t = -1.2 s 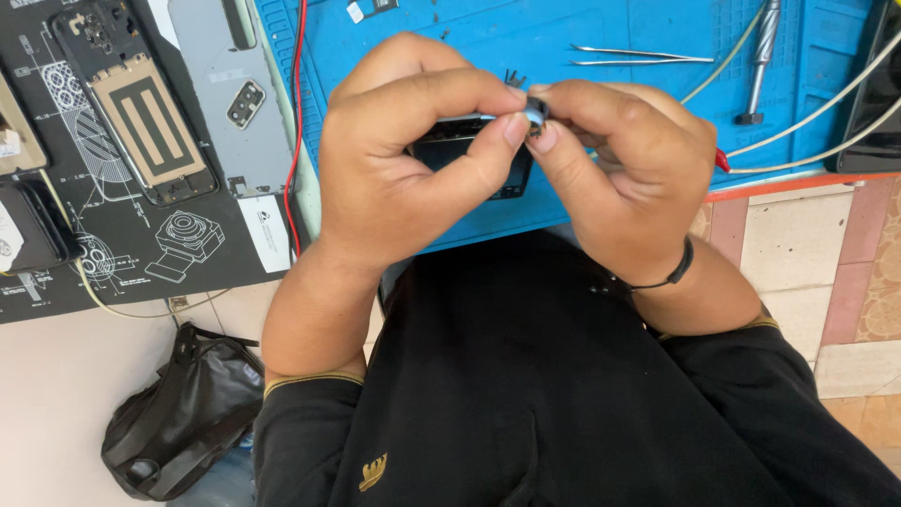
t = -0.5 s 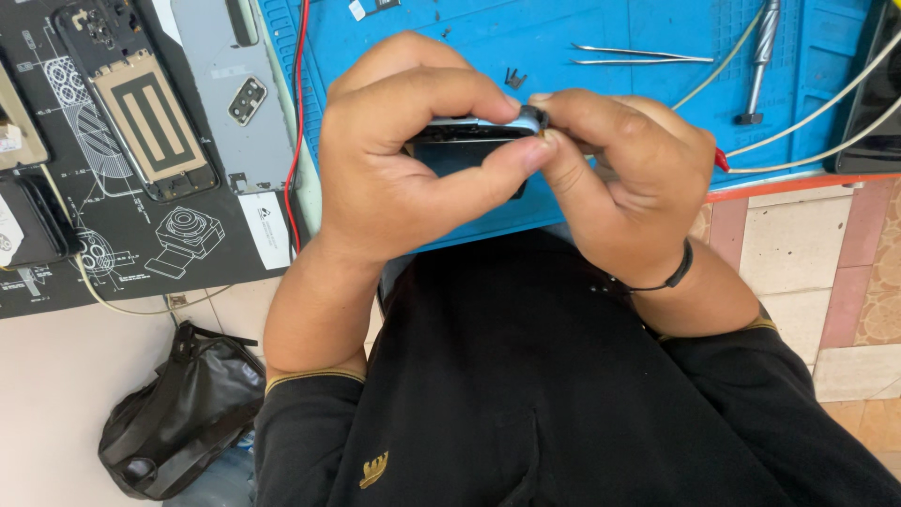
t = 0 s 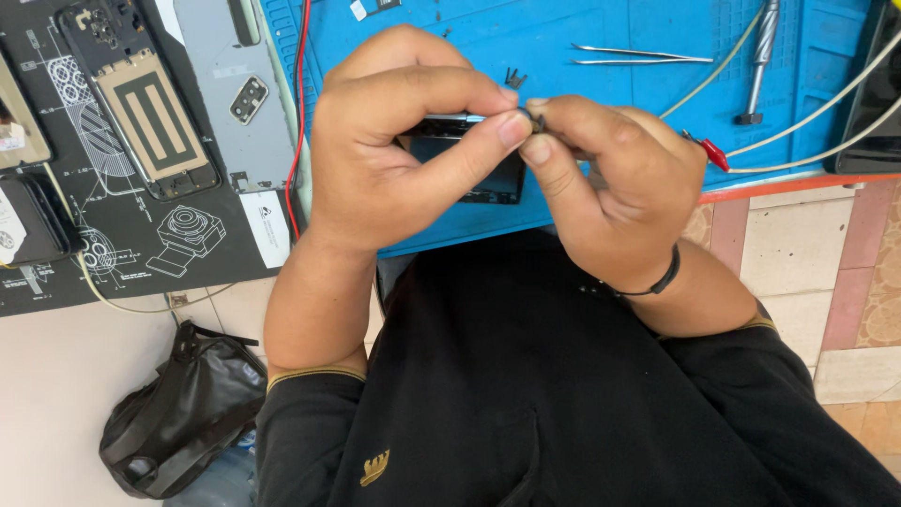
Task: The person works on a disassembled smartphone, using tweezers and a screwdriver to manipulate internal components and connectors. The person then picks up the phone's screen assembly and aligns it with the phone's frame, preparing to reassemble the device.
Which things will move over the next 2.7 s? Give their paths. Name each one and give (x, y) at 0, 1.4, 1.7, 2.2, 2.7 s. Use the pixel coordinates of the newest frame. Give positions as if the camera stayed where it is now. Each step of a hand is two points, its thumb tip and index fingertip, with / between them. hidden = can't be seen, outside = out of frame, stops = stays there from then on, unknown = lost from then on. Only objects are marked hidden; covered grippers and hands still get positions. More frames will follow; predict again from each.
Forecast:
blue smartphone with exposed internals: (472, 152) (462, 156) (468, 151) (476, 172) (507, 143)
left hand: (519, 118)/(504, 103) (511, 148)/(494, 129) (524, 138)/(499, 121) (520, 219)/(488, 106) (510, 166)/(480, 106)
right hand: (520, 135)/(548, 109) (519, 163)/(541, 134) (521, 152)/(542, 129) (543, 165)/(558, 135) (578, 132)/(592, 111)

